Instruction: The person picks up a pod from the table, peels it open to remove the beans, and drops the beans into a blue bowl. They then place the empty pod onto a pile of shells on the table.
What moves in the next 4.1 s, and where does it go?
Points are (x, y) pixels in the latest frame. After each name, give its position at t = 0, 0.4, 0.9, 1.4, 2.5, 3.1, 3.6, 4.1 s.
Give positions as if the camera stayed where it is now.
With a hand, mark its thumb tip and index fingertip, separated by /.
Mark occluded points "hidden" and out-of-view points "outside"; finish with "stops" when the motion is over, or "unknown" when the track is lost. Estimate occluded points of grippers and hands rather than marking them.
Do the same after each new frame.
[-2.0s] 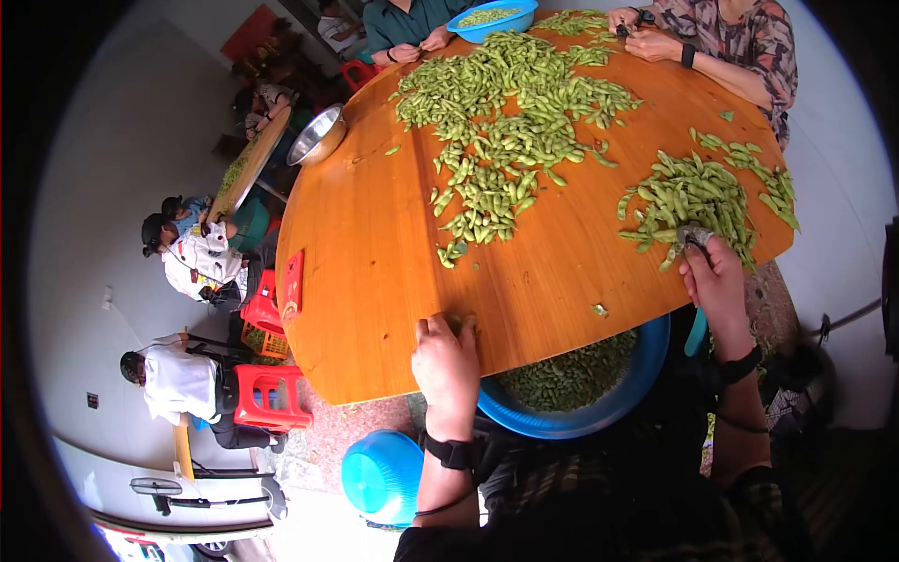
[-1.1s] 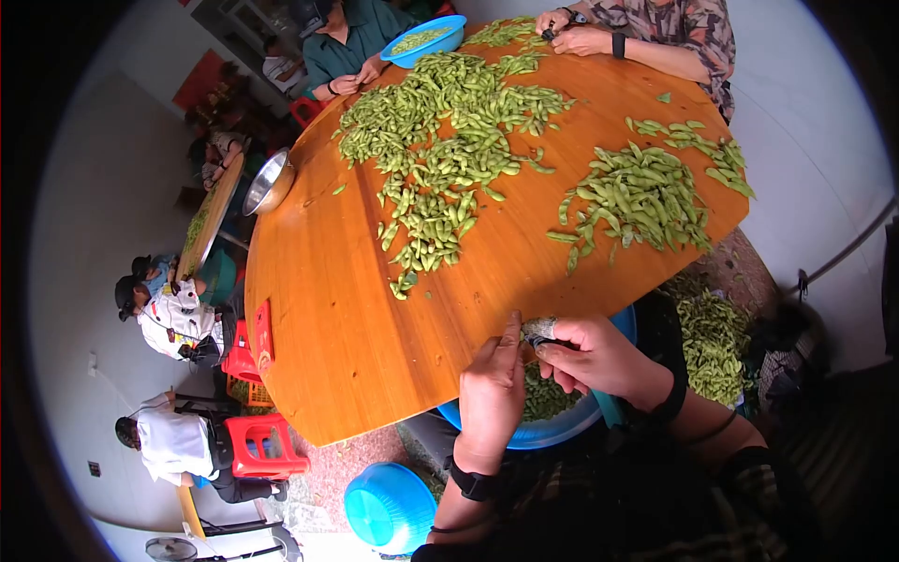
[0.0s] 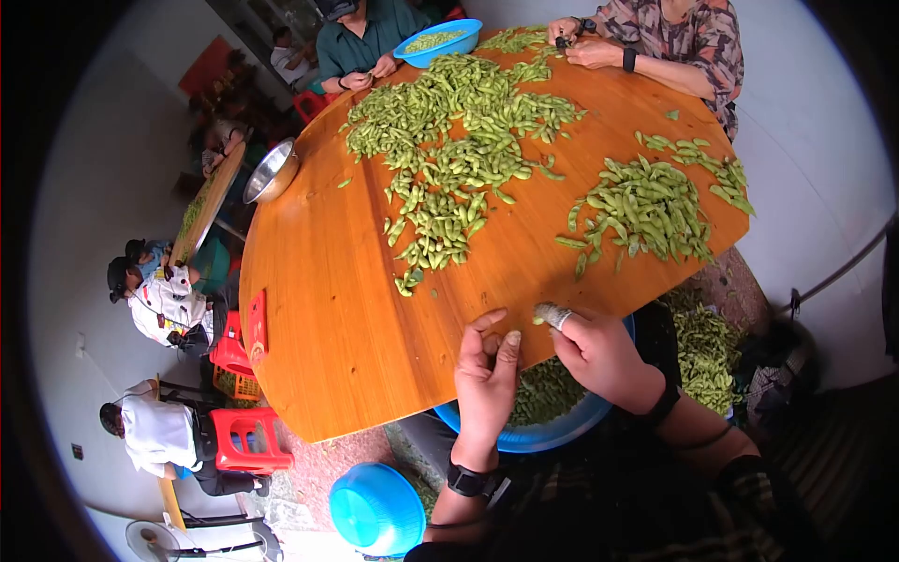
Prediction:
small peeling tool with teal handle: (562, 330) (566, 341) (562, 355) (565, 360) (564, 374) (558, 380) (583, 375) (586, 380)
green soybean pod: (538, 319) (532, 328) (516, 347) (525, 354) (538, 369) (535, 370) (537, 369) (540, 376)
left hand: (513, 332)/(514, 319) (494, 337)/(501, 327) (497, 340)/(500, 335) (509, 339)/(515, 334) (526, 352)/(536, 334) (525, 356)/(539, 334) (527, 367)/(531, 335) (531, 368)/(528, 335)
right hand: (558, 334)/(545, 313) (554, 345)/(540, 322) (538, 355)/(535, 359) (545, 364)/(545, 370) (551, 376)/(551, 376) (547, 382)/(545, 380) (555, 373)/(542, 367) (550, 375)/(539, 374)

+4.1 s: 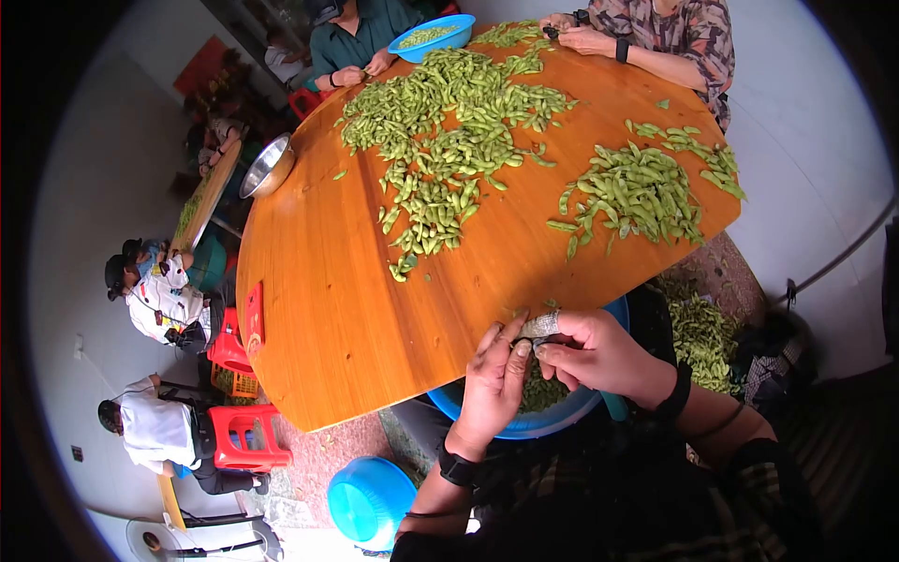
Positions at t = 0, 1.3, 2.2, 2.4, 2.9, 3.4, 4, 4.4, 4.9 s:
small peeling tool with teal handle: (579, 357) (566, 293) (570, 297) (567, 272) (626, 229) (575, 313) (576, 324) stops
green soybean pod: (532, 351) (552, 285) hidden hidden hidden hidden hidden hidden hidden
green soybean pod: hidden hidden hidden hidden (417, 234) (511, 281) (517, 293) (521, 294) (516, 313)
left hand: (523, 347)/(520, 314) (513, 312)/(505, 306) (525, 369)/(527, 356) (541, 332)/(545, 321) (431, 252)/(428, 242) (504, 293)/(504, 261) (517, 306)/(513, 279) (517, 310)/(513, 285) (500, 300)/(515, 294)
right hand: (542, 352)/(532, 352) (555, 299)/(563, 292) (555, 302)/(565, 292) (571, 281)/(577, 275) (625, 234)/(621, 221) (534, 293)/(524, 295) (537, 301)/(529, 308) (535, 310)/(529, 316) (529, 312)/(517, 315)

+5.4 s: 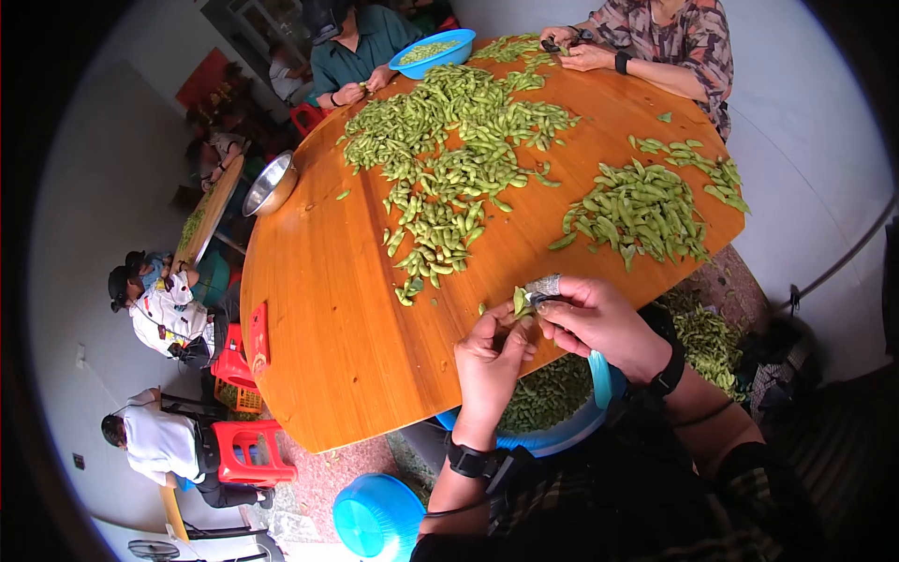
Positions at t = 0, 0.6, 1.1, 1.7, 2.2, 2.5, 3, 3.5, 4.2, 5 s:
small peeling tool with teal handle: (582, 337) (589, 351) (595, 359) (597, 364) (594, 369) (596, 364) (602, 361) (598, 356) (599, 351) (639, 320)
green soybean pod: (520, 301) (531, 318) (542, 326) (547, 333) (544, 334) (544, 339) (525, 351) (549, 356) (567, 367) (611, 283)
left hand: (526, 324)/(521, 307) (516, 323)/(522, 302) (522, 334)/(529, 309) (527, 339)/(533, 315) (533, 357)/(533, 322) (527, 339)/(538, 324) (523, 355)/(515, 321) (540, 371)/(528, 319) (554, 362)/(557, 359) (559, 338)/(557, 323)
right hand: (546, 310)/(539, 315) (548, 328)/(550, 345) (552, 338)/(546, 349) (558, 344)/(549, 352) (559, 352)/(545, 347) (559, 349)/(545, 348) (559, 339)/(552, 340) (553, 339)/(557, 340) (565, 346)/(563, 348) (620, 300)/(600, 283)

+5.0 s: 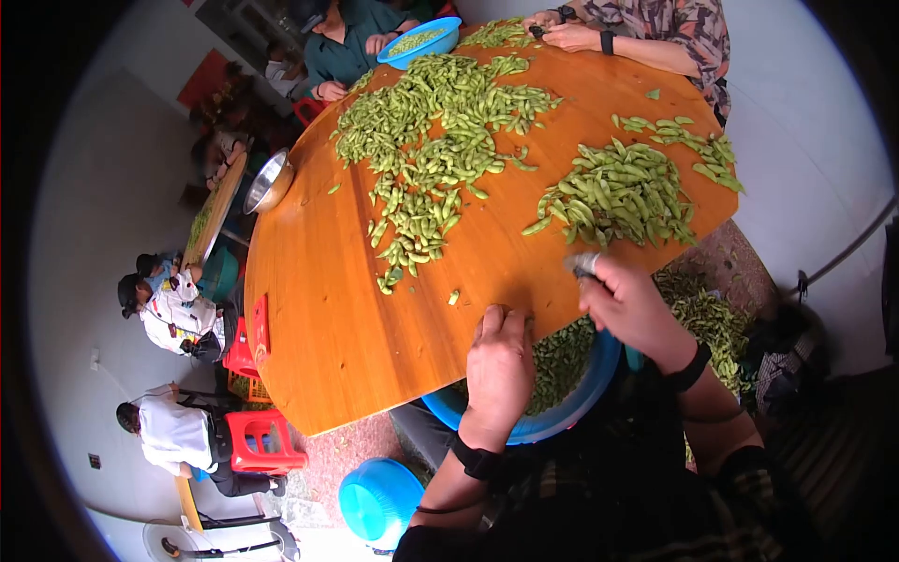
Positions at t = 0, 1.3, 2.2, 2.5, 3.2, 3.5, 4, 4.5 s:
small peeling tool with teal handle: (610, 309) (551, 366) (610, 273) (611, 276) (567, 295) (546, 303) (510, 318) (521, 326)
green soybean pod: hidden hidden hidden hidden hidden (422, 257) (456, 288) (465, 296)
left hand: (527, 326)/(525, 311) (498, 341)/(499, 332) (497, 405)/(493, 389) (448, 293)/(443, 289) (409, 278)/(411, 267) (439, 270)/(431, 263) (462, 303)/(455, 273) (473, 305)/(473, 281)
right hand: (588, 287)/(567, 270) (515, 342)/(514, 349) (578, 239)/(567, 230) (579, 241)/(572, 242) (581, 239)/(568, 234) (524, 271)/(510, 268) (472, 297)/(467, 303) (480, 302)/(478, 312)

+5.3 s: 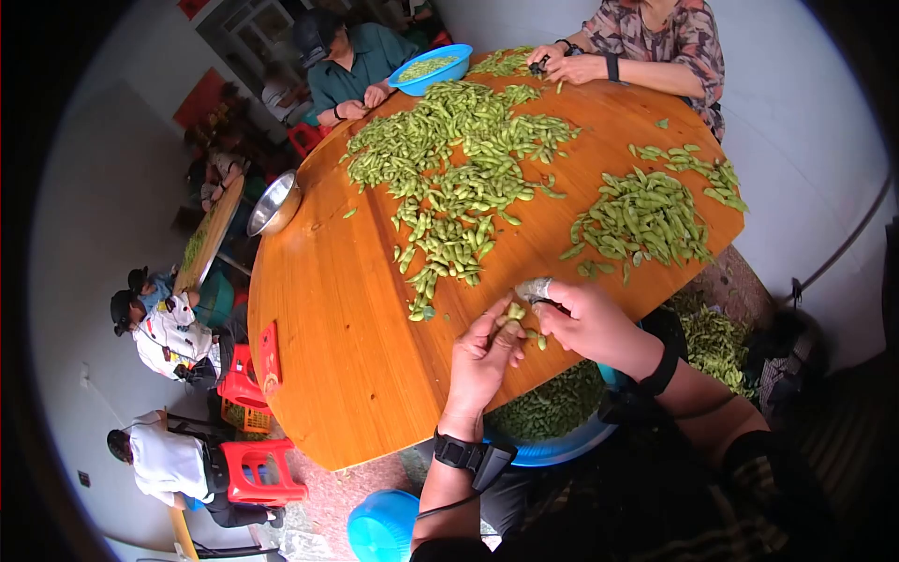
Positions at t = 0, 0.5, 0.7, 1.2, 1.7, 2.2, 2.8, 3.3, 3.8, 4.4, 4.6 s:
small peeling tool with teal handle: (576, 330) (560, 344) (556, 342) (540, 343) (562, 341) (568, 346) (562, 346) (561, 346) (565, 349) (562, 340) (561, 339)
left hand: (511, 324)/(509, 296) (493, 320)/(500, 310) (493, 317)/(500, 305) (492, 317)/(501, 309) (497, 319)/(512, 316) (504, 319)/(512, 322) (491, 326)/(503, 315) (502, 315)/(507, 312) (494, 322)/(504, 317) (511, 328)/(510, 298) (513, 326)/(515, 301)
right hand: (538, 310)/(530, 306) (526, 338)/(523, 340) (526, 336)/(522, 333) (518, 340)/(523, 336) (524, 324)/(517, 327) (528, 329)/(521, 332) (522, 326)/(510, 324) (526, 324)/(516, 326) (525, 325)/(519, 329) (524, 318)/(531, 323) (522, 318)/(529, 323)

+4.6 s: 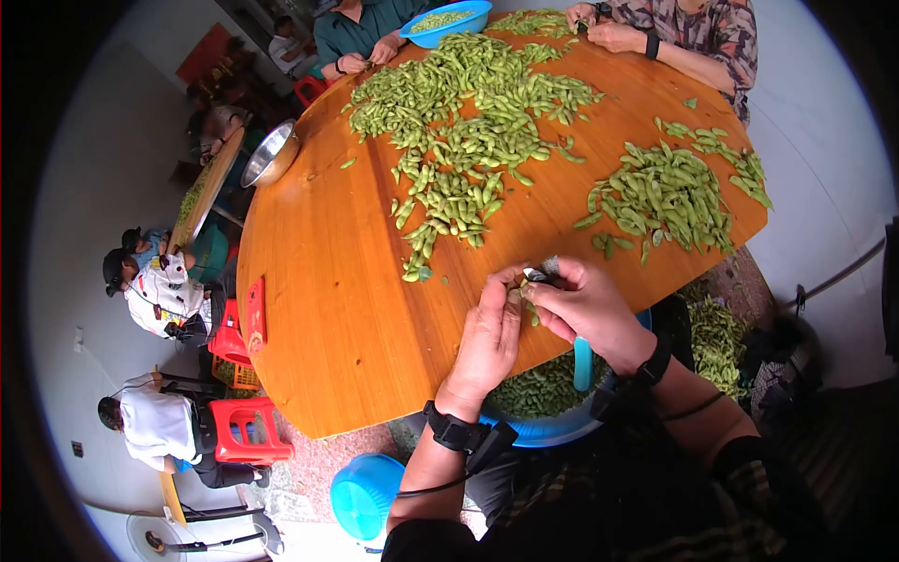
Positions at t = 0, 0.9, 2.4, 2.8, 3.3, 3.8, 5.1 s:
small peeling tool with teal handle: (572, 318) (664, 273) (632, 359) (638, 363) (629, 372) (614, 347) (674, 287)
short green soybean pod: (534, 318) (534, 318) (556, 318) (551, 321) (545, 330) (544, 317) (633, 255)
green soybean pod: (523, 292) (639, 213) hidden hidden hidden hidden hidden
left hand: (518, 297)/(522, 269) (532, 311)/(532, 301) (566, 332)/(566, 313) (548, 330)/(554, 310) (536, 322)/(552, 324) (523, 310)/(534, 304) (562, 390)/(568, 389)
right hand: (530, 289)/(537, 295) (643, 210)/(637, 219) (595, 331)/(584, 335) (593, 329)/(584, 339) (586, 335)/(575, 343) (573, 329)/(565, 318) (638, 251)/(642, 258)

